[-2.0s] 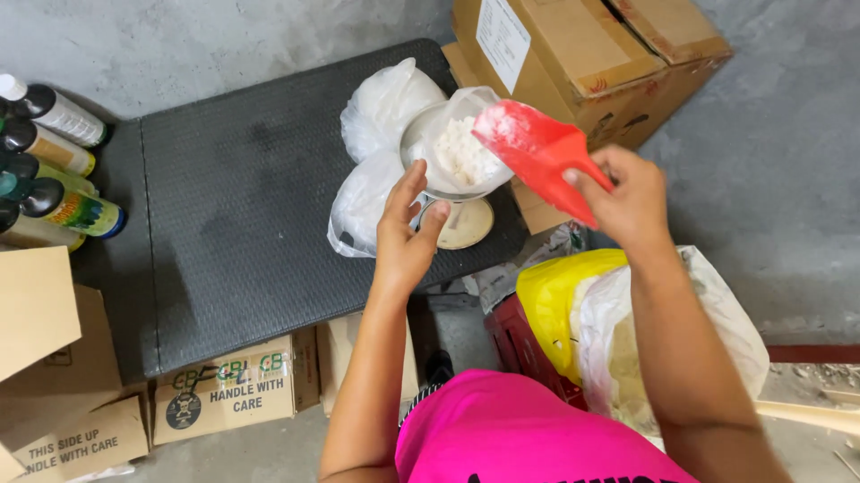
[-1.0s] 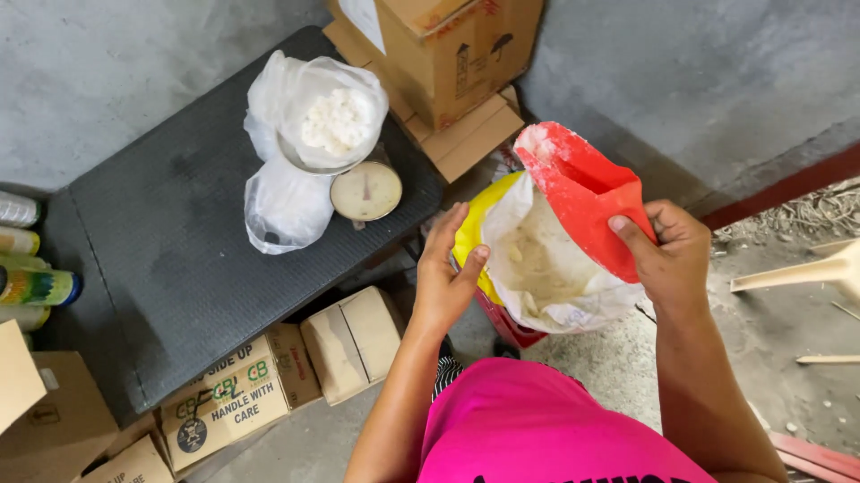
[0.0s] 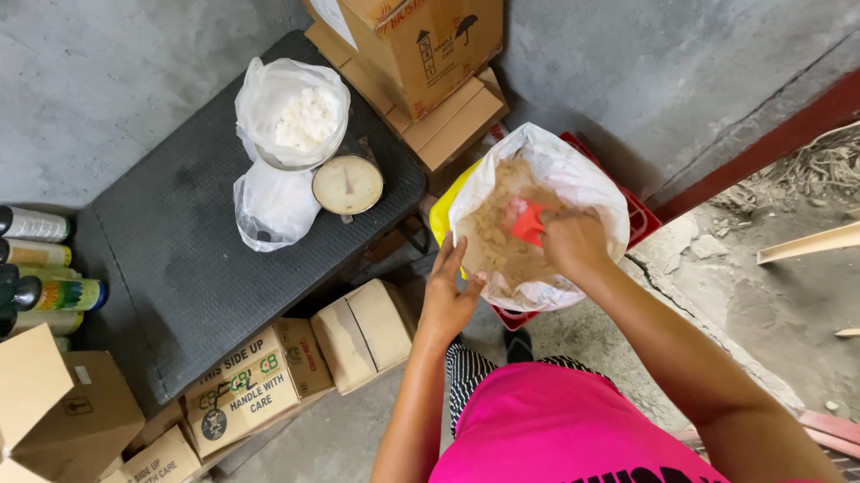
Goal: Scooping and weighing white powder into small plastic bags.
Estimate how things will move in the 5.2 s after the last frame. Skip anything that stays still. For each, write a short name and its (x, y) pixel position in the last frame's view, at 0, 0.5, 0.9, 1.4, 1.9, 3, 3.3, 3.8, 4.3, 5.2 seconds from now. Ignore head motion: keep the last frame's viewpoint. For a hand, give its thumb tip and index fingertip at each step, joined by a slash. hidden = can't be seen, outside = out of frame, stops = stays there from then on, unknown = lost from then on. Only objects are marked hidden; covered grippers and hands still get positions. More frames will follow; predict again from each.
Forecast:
red plastic scoop: (527, 221) (505, 221) (496, 223) (495, 224) (546, 234) (346, 124) (314, 117) (311, 102) (362, 114) (545, 162)
left hand: (484, 275)/(462, 237) (482, 276)/(458, 241) (484, 280)/(461, 244) (489, 281)/(466, 246) (483, 270)/(459, 232) (318, 188)/(288, 163) (318, 175)/(291, 153) (305, 173)/(279, 149) (317, 197)/(285, 165) (454, 230)/(438, 193)
right hand: (540, 236)/(549, 228) (523, 232)/(528, 223) (511, 234)/(515, 220) (507, 233)/(510, 222) (571, 250)/(586, 233) (370, 128)/(375, 108) (336, 116)/(332, 113) (335, 112)/(333, 101) (391, 127)/(402, 119) (577, 187)/(591, 188)

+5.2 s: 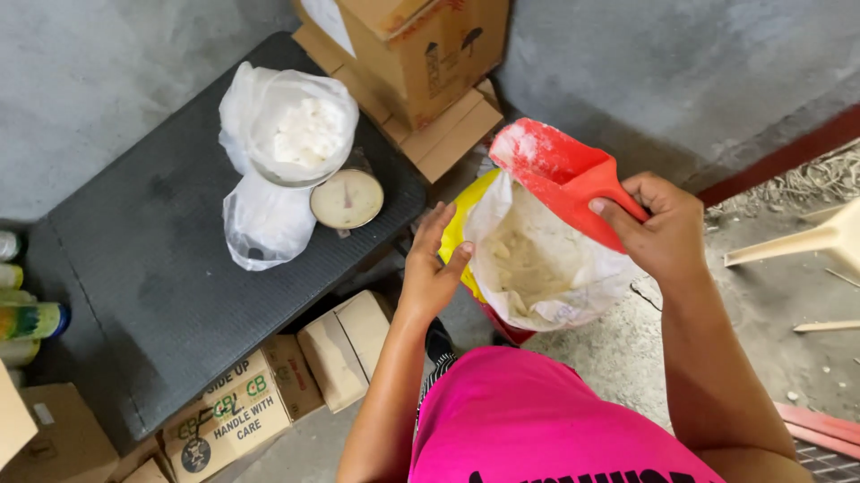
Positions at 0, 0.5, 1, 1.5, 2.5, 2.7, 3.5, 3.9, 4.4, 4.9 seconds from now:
red plastic scoop: (566, 177) (553, 229) (508, 225) (508, 218) (506, 231) (501, 231) (547, 248) (582, 251) (553, 215) (406, 149)
left hand: (470, 246)/(452, 207) (493, 268)/(485, 230) (493, 279)/(474, 243) (493, 274)/(472, 239) (495, 268)/(468, 233) (498, 271)/(471, 236) (497, 276)/(473, 238) (494, 272)/(466, 237) (430, 245)/(401, 208) (306, 207)/(270, 180)
right hand: (599, 202)/(613, 203) (575, 248)/(585, 236) (526, 241)/(531, 224) (519, 229)/(521, 209) (528, 243)/(521, 225) (518, 243)/(519, 228) (573, 265)/(582, 252) (618, 271)/(622, 262) (594, 234)/(601, 221) (439, 157)/(449, 145)

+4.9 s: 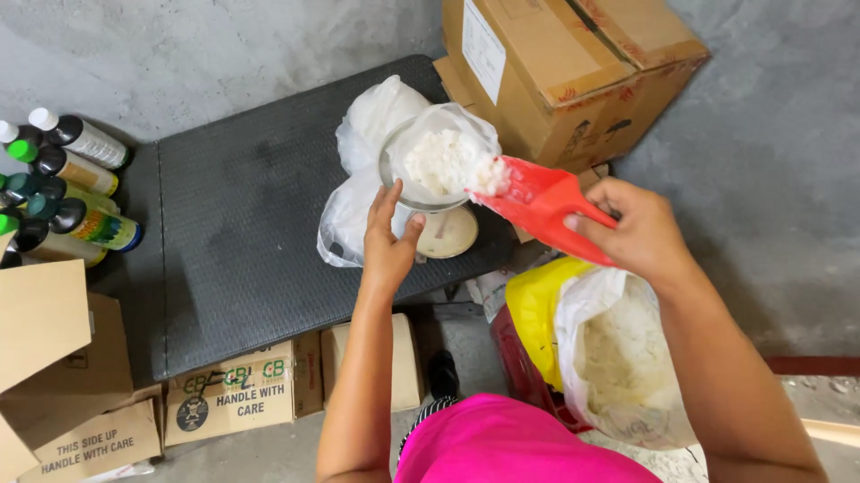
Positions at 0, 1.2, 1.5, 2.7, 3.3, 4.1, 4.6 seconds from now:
red plastic scoop: (540, 201) (447, 154) (459, 151) (601, 259) (669, 312) (628, 308) (649, 304)
left hand: (420, 217)/(399, 181) (415, 199)/(398, 171) (415, 202)/(395, 172) (547, 324)/(527, 280) (567, 359)/(561, 314) (578, 372)/(565, 326) (567, 368)/(557, 328)
right hand: (570, 221)/(584, 213) (472, 151)/(459, 140) (484, 154)/(469, 138) (628, 286)/(638, 284) (697, 344)/(710, 341) (620, 335)/(634, 320) (615, 320)/(615, 316)

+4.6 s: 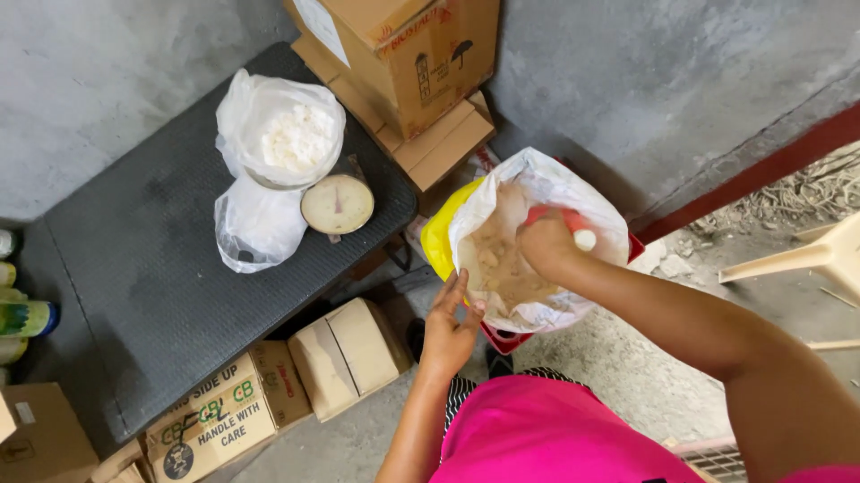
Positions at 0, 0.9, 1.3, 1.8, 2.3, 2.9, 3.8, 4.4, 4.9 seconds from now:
red plastic scoop: (556, 219) (535, 236) (501, 212) (517, 247) (522, 276) (515, 258) (493, 239) (511, 247) (556, 262)
left hand: (480, 303)/(464, 270) (464, 305)/(454, 277) (461, 305)/(455, 278) (458, 303)/(455, 277) (464, 305)/(463, 278) (461, 306)/(457, 279) (468, 308)/(464, 279) (466, 308)/(459, 278) (478, 293)/(463, 257)
right hand: (532, 244)/(532, 241) (547, 223)/(545, 221) (527, 208)/(520, 206) (526, 249)/(522, 239) (523, 265)/(527, 255) (530, 265)/(530, 252) (510, 249)/(511, 240) (534, 263)/(538, 253) (591, 282)/(598, 272)

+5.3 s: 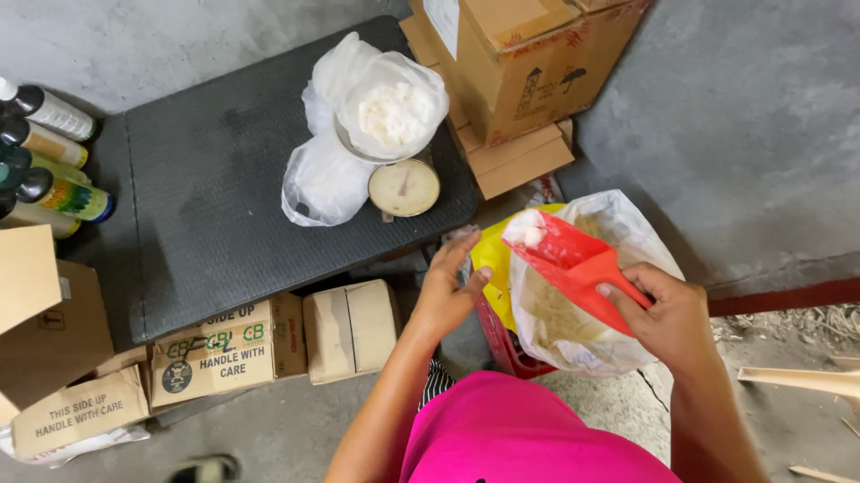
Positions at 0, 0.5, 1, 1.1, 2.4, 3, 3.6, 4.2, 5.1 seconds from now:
red plastic scoop: (574, 263) (485, 186) (416, 112) (405, 107) (560, 197) (591, 240) (612, 295) (551, 278) (551, 267)
left hand: (486, 272)/(477, 234) (399, 223)/(380, 190) (387, 169)/(365, 133) (385, 165)/(363, 132) (481, 241)/(463, 196) (511, 269)/(490, 222) (516, 301)/(505, 258) (509, 316)/(501, 272) (511, 310)/(504, 271)
right hand: (606, 289)/(617, 277) (515, 202)/(529, 193) (435, 119)/(440, 107) (425, 119)/(431, 106) (582, 221)/(587, 223) (615, 266)/(624, 271) (632, 319)/(645, 306) (562, 294)/(567, 281) (564, 280)/(570, 267)

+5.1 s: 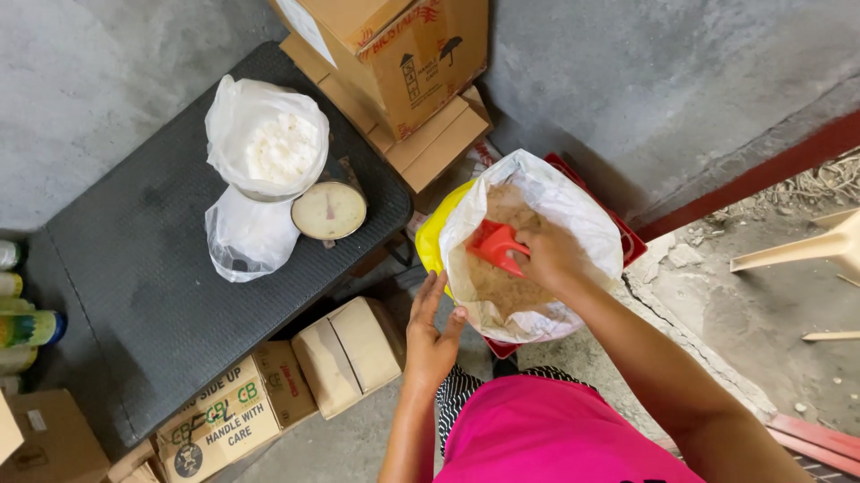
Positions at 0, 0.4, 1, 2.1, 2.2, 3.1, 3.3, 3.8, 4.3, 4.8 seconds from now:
red plastic scoop: (497, 246) (523, 262) (503, 256) (308, 153) (309, 156) (287, 154) (275, 144) (277, 141) (389, 200) (476, 223)
left hand: (462, 308)/(443, 272) (463, 301)/(439, 266) (368, 281)/(333, 249) (292, 214)/(268, 184) (294, 212)/(268, 186) (271, 208)/(257, 183) (269, 209)/(255, 184) (259, 226)/(234, 199) (363, 267)/(342, 235) (430, 284)/(409, 247)
right hand: (513, 254)/(515, 239) (548, 276)/(559, 265) (544, 270)/(548, 257) (327, 155)/(325, 133) (327, 156)/(325, 137) (301, 144)/(300, 139) (295, 133)/(299, 130) (302, 151)/(309, 131) (416, 212)/(430, 204) (502, 239)/(516, 228)

